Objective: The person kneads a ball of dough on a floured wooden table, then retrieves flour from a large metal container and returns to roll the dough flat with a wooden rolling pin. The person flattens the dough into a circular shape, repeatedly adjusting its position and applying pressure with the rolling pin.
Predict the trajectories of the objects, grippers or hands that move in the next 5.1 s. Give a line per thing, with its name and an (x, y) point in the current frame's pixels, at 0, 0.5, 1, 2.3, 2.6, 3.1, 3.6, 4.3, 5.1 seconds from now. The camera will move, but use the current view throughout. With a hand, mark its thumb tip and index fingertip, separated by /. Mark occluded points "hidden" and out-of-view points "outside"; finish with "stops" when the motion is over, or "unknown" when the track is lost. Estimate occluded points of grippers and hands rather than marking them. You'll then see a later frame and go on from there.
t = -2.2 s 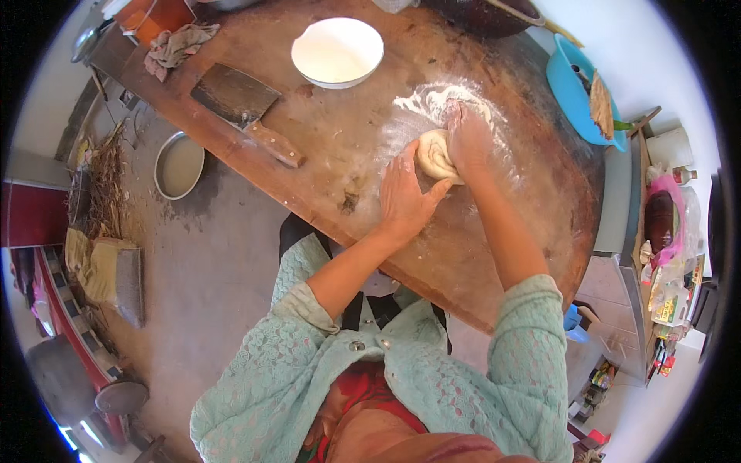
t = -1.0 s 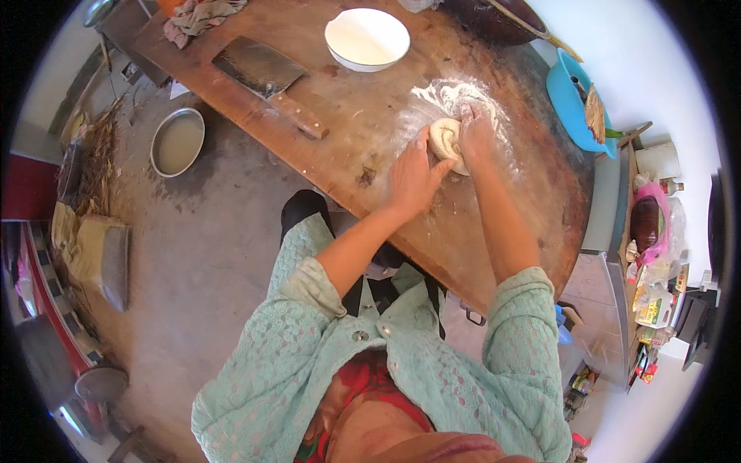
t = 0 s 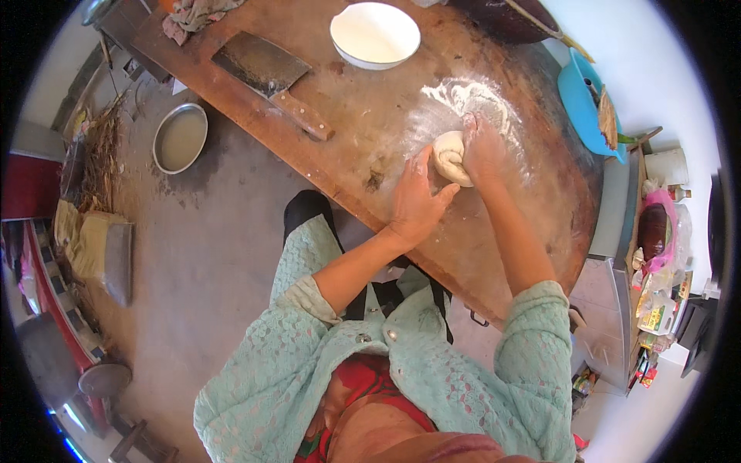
ball of dough: (453, 159) (466, 174) (445, 172) (450, 147) (451, 155) (453, 182) (458, 150) (463, 175) (477, 226)
left hand: (455, 185)/(429, 146) (457, 193)/(458, 162) (442, 194)/(445, 159) (452, 170)/(426, 141) (455, 165)/(441, 136) (446, 201)/(460, 170) (464, 171)/(442, 134) (456, 193)/(466, 163) (462, 242)/(482, 219)
right hand: (468, 121)/(475, 115) (497, 148)/(476, 150) (459, 148)/(462, 141) (469, 118)/(472, 112) (475, 133)/(461, 134) (473, 158)/(468, 149) (479, 120)/(476, 122) (478, 152)/(473, 145) (505, 212)/(490, 211)

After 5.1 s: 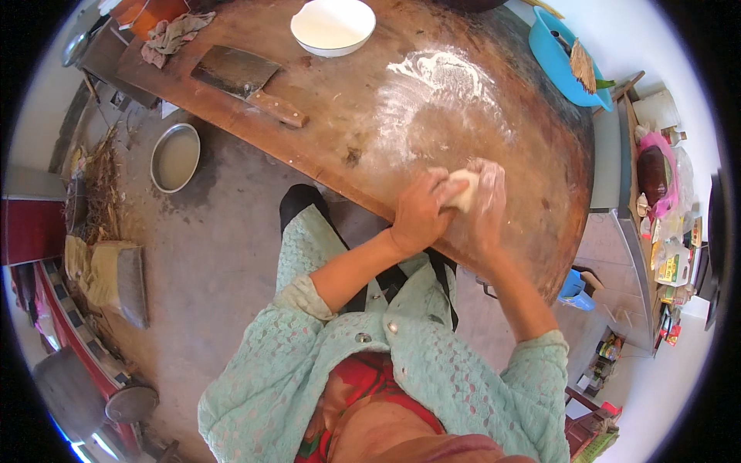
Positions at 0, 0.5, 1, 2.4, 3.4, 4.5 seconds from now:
ball of dough: (462, 190) (466, 158) (470, 180) (465, 191) (468, 184) (457, 184)
left hand: (450, 209)/(464, 181) (464, 152)/(463, 128) (455, 188)/(474, 170) (458, 199)/(474, 180) (457, 195)/(474, 175) (449, 193)/(463, 166)
right hand: (487, 171)/(473, 174) (480, 127)/(481, 120) (489, 151)/(476, 151) (485, 168)/(477, 164) (493, 157)/(483, 160) (486, 153)/(473, 153)

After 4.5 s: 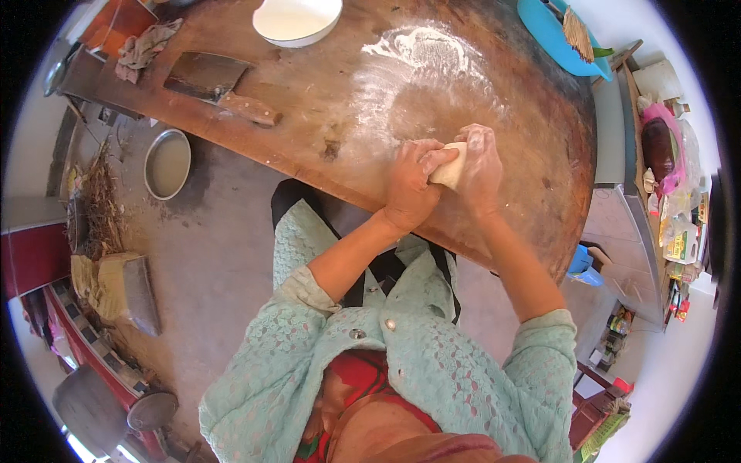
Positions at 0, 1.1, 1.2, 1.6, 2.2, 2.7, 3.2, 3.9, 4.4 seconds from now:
ball of dough: (450, 166) (445, 175) (440, 168) (435, 126) (459, 165) (428, 149) (413, 127) stops
left hand: (440, 178)/(453, 148) (435, 184)/(446, 151) (430, 176)/(438, 142) (422, 150)/(394, 115) (388, 132)/(388, 122) (392, 128)/(393, 119) (407, 137)/(376, 106) (453, 211)/(453, 165) (411, 164)/(368, 113)
right hand: (477, 133)/(463, 133) (464, 147)/(454, 145) (452, 143)/(445, 133) (440, 82)/(445, 76) (452, 172)/(461, 138) (416, 145)/(422, 120) (522, 204)/(532, 179) (459, 166)/(461, 135) (432, 180)/(447, 142)

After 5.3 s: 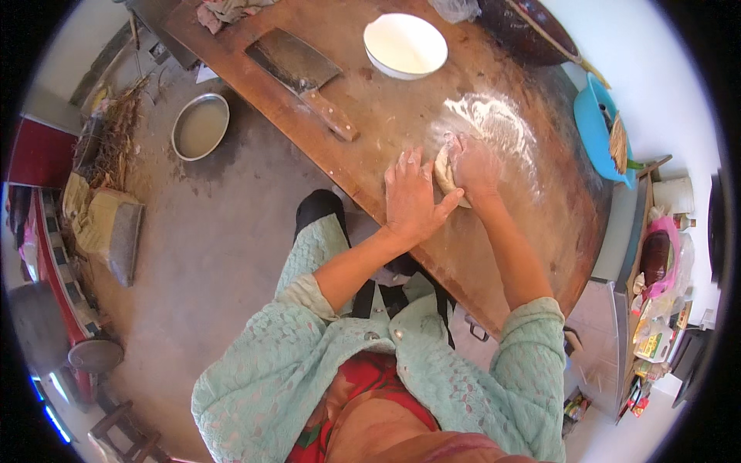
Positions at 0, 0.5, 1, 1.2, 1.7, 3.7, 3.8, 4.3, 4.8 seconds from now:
ball of dough: (450, 176) (479, 183) (468, 188) (474, 173) (497, 204) (514, 194) (520, 215) (453, 177) (442, 174)
left hand: (457, 191)/(428, 161) (470, 194)/(470, 168) (464, 202)/(464, 174) (473, 198)/(457, 162) (484, 209)/(491, 189) (475, 217)/(481, 202) (461, 223)/(466, 213) (439, 196)/(433, 172) (438, 199)/(424, 162)
right hand: (452, 141)/(459, 138) (500, 151)/(488, 157) (482, 169)/(483, 163) (488, 146)/(491, 145) (531, 192)/(513, 191) (539, 174)/(533, 180) (546, 195)/(538, 203) (471, 156)/(475, 154) (452, 138)/(458, 133)

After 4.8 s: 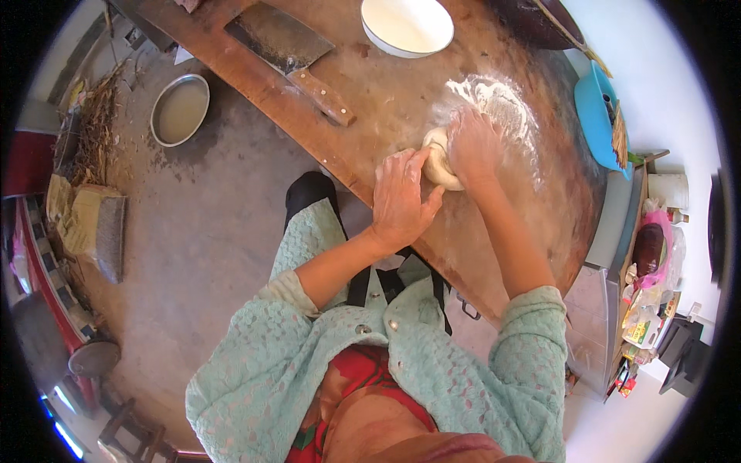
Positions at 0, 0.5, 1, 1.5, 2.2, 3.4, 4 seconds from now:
ball of dough: (442, 160) (452, 153) (442, 170) (449, 138) (455, 157) (460, 152) (477, 187)
left hand: (439, 188)/(425, 150) (446, 164)/(431, 137) (435, 180)/(437, 157) (456, 159)/(427, 127) (452, 173)/(444, 136) (460, 175)/(449, 136) (464, 201)/(474, 174)
right hand: (452, 121)/(459, 116) (474, 120)/(461, 126) (457, 149)/(462, 141) (472, 111)/(462, 111) (475, 120)/(477, 121) (478, 118)/(483, 115) (501, 156)/(491, 161)

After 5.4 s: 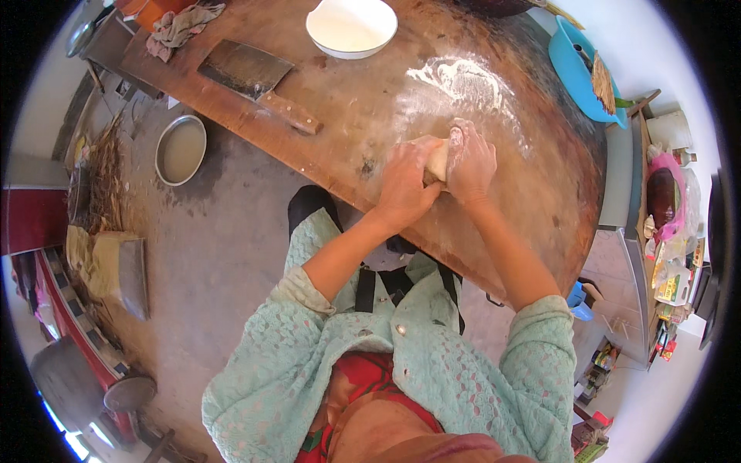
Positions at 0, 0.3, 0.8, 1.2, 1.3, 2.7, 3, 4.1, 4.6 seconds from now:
ball of dough: (439, 163) (445, 135) (462, 169) (441, 155) (443, 146) (450, 144) (461, 175) (461, 175) (460, 132)
left hand: (442, 181)/(439, 147) (454, 161)/(417, 129) (450, 183)/(453, 148) (443, 171)/(431, 134) (448, 164)/(422, 130) (457, 162)/(430, 134) (454, 190)/(458, 160) (453, 187)/(458, 159) (471, 161)/(432, 130)
right hand: (453, 134)/(456, 124) (463, 99)/(469, 96) (480, 130)/(467, 133) (454, 119)/(455, 115) (460, 106)/(462, 103) (475, 115)/(461, 117) (482, 137)/(474, 144) (484, 152)/(475, 143) (483, 98)/(481, 94)

